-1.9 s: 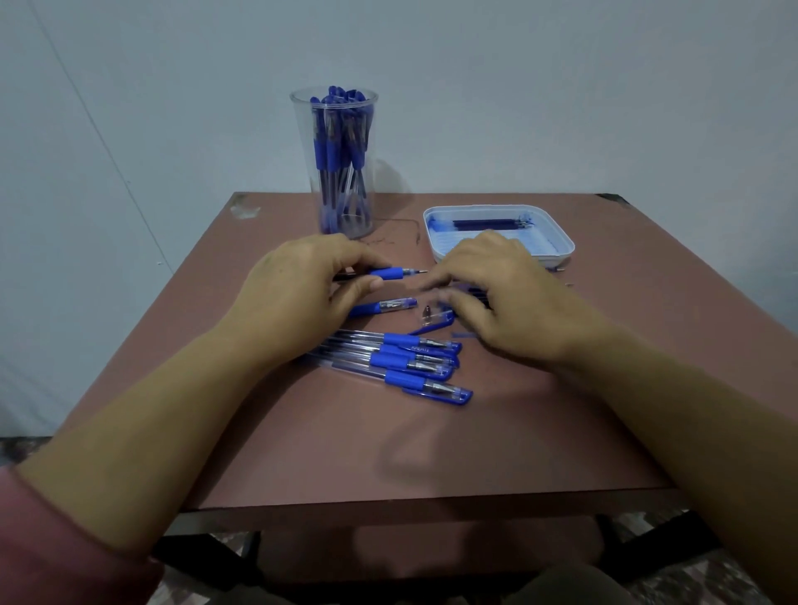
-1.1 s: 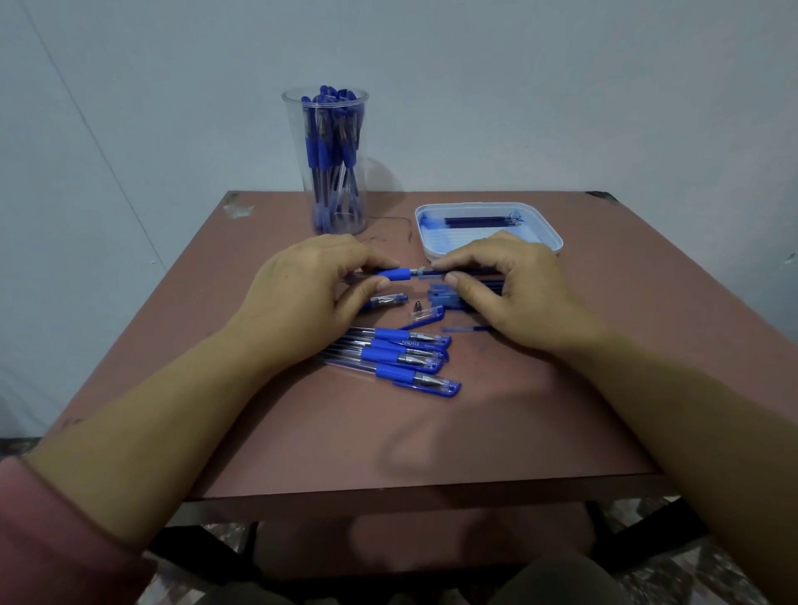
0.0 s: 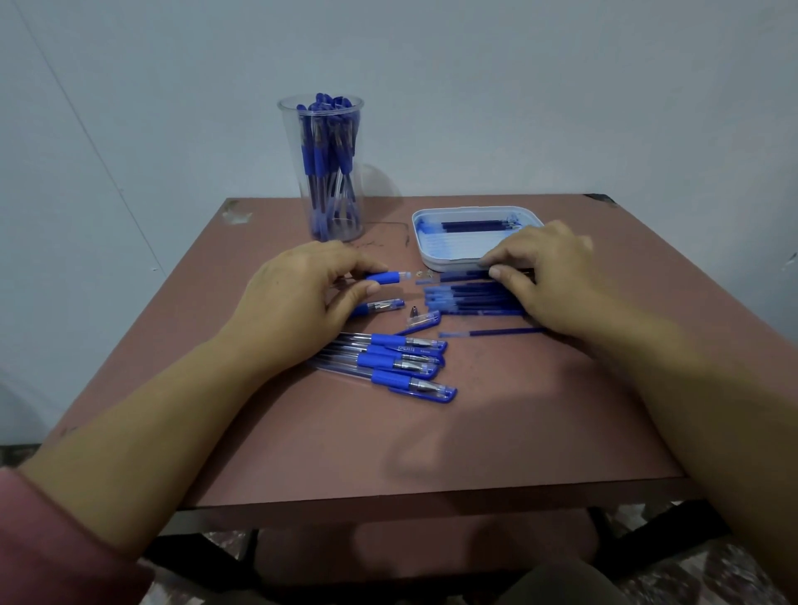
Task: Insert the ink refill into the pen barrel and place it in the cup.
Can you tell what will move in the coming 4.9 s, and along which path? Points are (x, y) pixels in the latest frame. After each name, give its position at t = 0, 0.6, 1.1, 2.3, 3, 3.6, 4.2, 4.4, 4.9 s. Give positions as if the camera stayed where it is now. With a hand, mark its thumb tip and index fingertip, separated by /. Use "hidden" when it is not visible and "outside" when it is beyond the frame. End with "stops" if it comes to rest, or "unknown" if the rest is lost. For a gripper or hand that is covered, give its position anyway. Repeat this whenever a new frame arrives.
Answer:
clear pen barrel with blue grip: (364, 278) (364, 281) (363, 282) (361, 282) (361, 290) (359, 290) (369, 295) stops
blue ink refill: (480, 274) (449, 274) (449, 274) (449, 274) (449, 274) (449, 274) hidden hidden hidden
blue ink refill: (469, 230) (469, 230) (453, 227) (448, 268) (445, 280) (445, 286) (421, 290) (430, 277) (414, 283)
left hand: (374, 282)/(384, 265) (378, 281)/(385, 267) (379, 282)/(386, 268) (375, 284)/(385, 266) (373, 290)/(386, 276) (374, 291)/(385, 275) (388, 293)/(395, 279) (377, 286)/(390, 269) (387, 290)/(394, 276)
right hand: (493, 261)/(478, 258) (471, 233)/(459, 221) (466, 237)/(466, 230) (478, 282)/(467, 278) (473, 291)/(461, 289) (467, 291)/(452, 288) (440, 301)/(418, 281) (456, 292)/(449, 272) (441, 291)/(426, 284)

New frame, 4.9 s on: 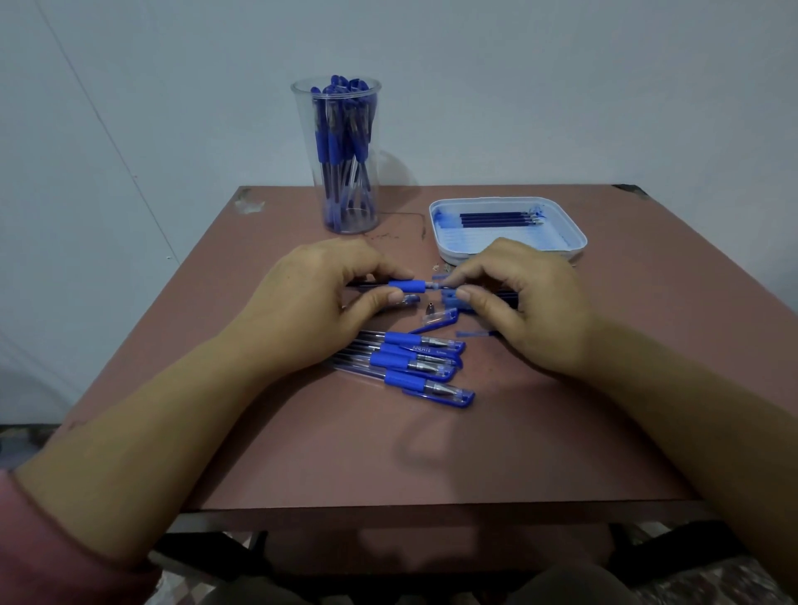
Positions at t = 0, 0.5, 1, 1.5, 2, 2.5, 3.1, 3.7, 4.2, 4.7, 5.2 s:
clear pen barrel with blue grip: (382, 286) (361, 265) (359, 263) (374, 267) (371, 269) (379, 276) (381, 278) (382, 280) (384, 282) (400, 269) (377, 255)
blue ink refill: (436, 286) (416, 262) (414, 258) (433, 263) (431, 264) hidden hidden hidden hidden hidden hidden
metal pen tip cone: (430, 307) (422, 301) (448, 257) (448, 252) (462, 251) (443, 271) (443, 276) (443, 277) (435, 278) (436, 269) (422, 256)
left hand: (403, 286)/(411, 271) (373, 269)/(383, 248) (372, 265)/(382, 245) (388, 272)/(399, 253) (387, 272)/(398, 253) (397, 278)/(407, 256) (400, 280)/(410, 261) (401, 281)/(409, 261) (398, 283)/(409, 265) (398, 260)/(399, 253) (380, 251)/(382, 240)
right hand: (460, 288)/(444, 280) (421, 296)/(403, 290) (455, 250)/(442, 250) (452, 256)/(448, 243) (462, 252)/(458, 244) (443, 281)/(437, 255) (440, 284)/(437, 255) (435, 289)/(436, 253) (441, 273)/(439, 268) (434, 275)/(440, 259) (433, 313)/(432, 308)

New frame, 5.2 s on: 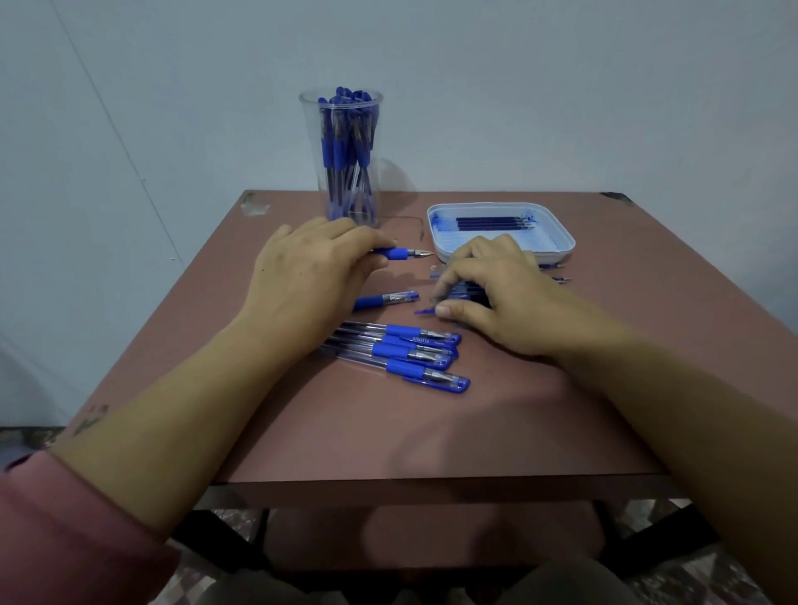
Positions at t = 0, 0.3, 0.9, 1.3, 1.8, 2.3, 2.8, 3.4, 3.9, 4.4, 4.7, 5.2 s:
clear pen barrel with blue grip: (379, 253) (383, 259) (396, 269) (398, 259) (449, 202) (445, 122) (373, 74) hidden hidden hidden hidden hidden
clear pen cap with blue clip: (434, 308) (459, 263) (447, 268) (450, 258) (511, 191) (512, 106) (399, 14) hidden hidden hidden hidden hidden
clear pen barrel with blue grip: (367, 302) (367, 302) (367, 302) (367, 302) (367, 302) (367, 302) (367, 302) (367, 302) (367, 302) (389, 284) (397, 276) (403, 276)
clear pen cap with blue clip: (401, 297) (401, 297) (401, 297) (401, 297) (401, 297) (401, 297) (401, 297) (401, 297) (401, 297) (444, 271) (452, 267) (452, 271)
left hand: (382, 249)/(383, 240) (387, 255)/(392, 242) (402, 260)/(408, 251) (401, 260)/(405, 243) (408, 311)/(395, 264) (404, 307)/(401, 283) (404, 306)/(404, 282) (406, 305)/(405, 282) (404, 305)/(403, 284) (392, 286)/(402, 266) (404, 281)/(424, 259) (406, 283)/(433, 263)
right hand: (431, 308)/(430, 303) (456, 264)/(457, 261) (428, 267)/(428, 260) (430, 262)/(433, 247) (491, 190)/(488, 185) (498, 99)/(529, 85) (398, 26)/(403, 11) (389, 140)/(383, 108) (425, 294)/(414, 280) (447, 278)/(442, 271) (454, 270)/(453, 263) (450, 274)/(446, 268)

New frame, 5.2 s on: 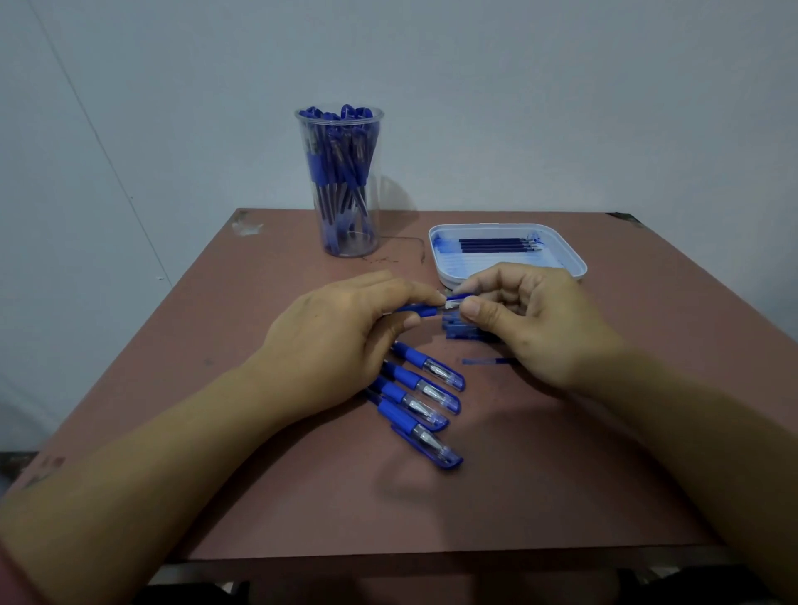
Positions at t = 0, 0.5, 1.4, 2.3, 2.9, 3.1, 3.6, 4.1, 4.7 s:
clear pen barrel with blue grip: (405, 309) (382, 307) (388, 314) (380, 303) (385, 306) (382, 307) (382, 310) (368, 305) (373, 310)
clear pen cap with blue clip: (459, 301) (476, 306) (446, 355) stops
metal pen tip cone: hidden (439, 299) (444, 307) (429, 295) (431, 299) (433, 299) (432, 302) (451, 322) (438, 339)
blue ink refill: (496, 361) (496, 361) (505, 393) (553, 412) stops
left hand: (408, 314)/(437, 291) (404, 308)/(417, 281) (409, 313)/(419, 289) (400, 307)/(411, 281) (402, 313)/(414, 285) (400, 311)/(413, 285) (404, 313)/(413, 288) (388, 310)/(399, 284) (395, 315)/(405, 287)
right hand: (456, 304)/(452, 298) (483, 311)/(490, 301) (437, 320)/(435, 301) (433, 292)/(432, 287) (429, 297)/(425, 296) (430, 305)/(426, 285) (432, 298)/(426, 300) (452, 315)/(439, 321) (443, 302)/(439, 286)

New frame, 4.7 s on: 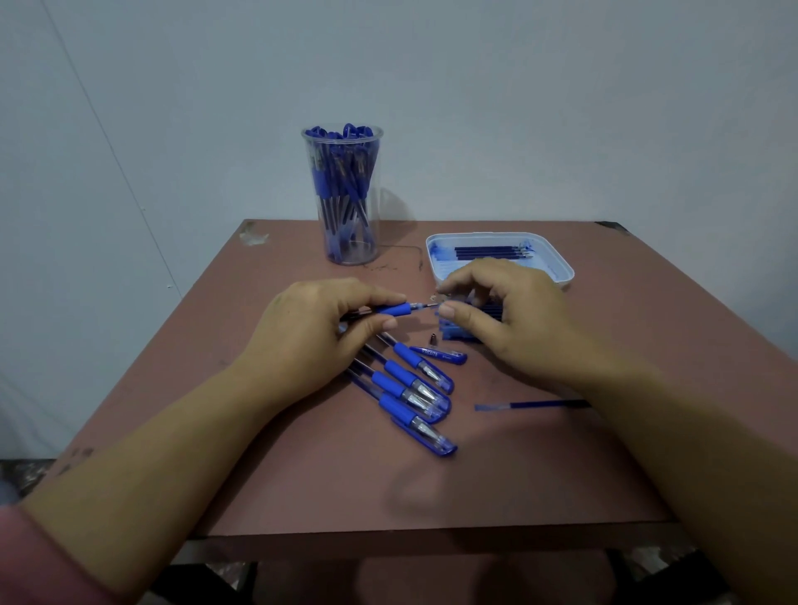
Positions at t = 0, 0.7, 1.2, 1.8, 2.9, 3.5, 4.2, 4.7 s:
blue ink refill: (429, 304) (429, 306) (442, 305) (482, 300) (498, 304) stops
blue ink refill: hidden hidden hidden (487, 255) (487, 255) (487, 255) (477, 262) (476, 274)
right hand: (439, 305)/(435, 290) (435, 308)/(423, 297) (441, 309)/(429, 299) (484, 298)/(481, 302) (494, 313)/(489, 311) (496, 272)/(487, 273) (481, 261)/(475, 262) (477, 275)/(476, 278)

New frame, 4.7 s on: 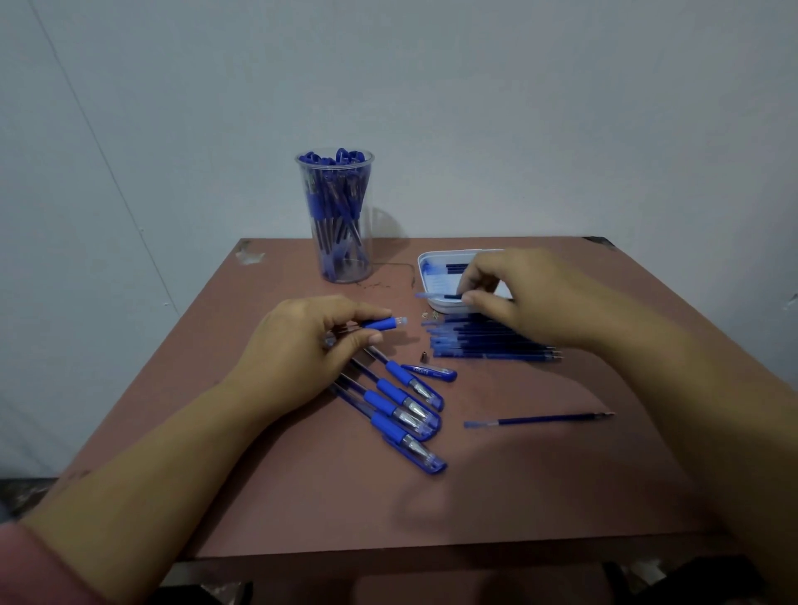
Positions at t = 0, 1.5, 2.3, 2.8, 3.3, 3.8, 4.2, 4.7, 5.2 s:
metal pen tip cone: (424, 358) (424, 358) (424, 358) (424, 358) (424, 358) (424, 358) (423, 357) (420, 321) (421, 326)
blue ink refill: (461, 297) (449, 326) (449, 325) (444, 324) (422, 320) (414, 325) (411, 322) (407, 324) hidden
right hand: (465, 294)/(464, 298) (459, 313)/(455, 322) (455, 322)/(451, 328) (441, 330)/(432, 304) (451, 319)/(448, 312) (436, 321)/(418, 307) (417, 354)/(403, 349) (425, 326)/(418, 317) (415, 337)/(412, 304)

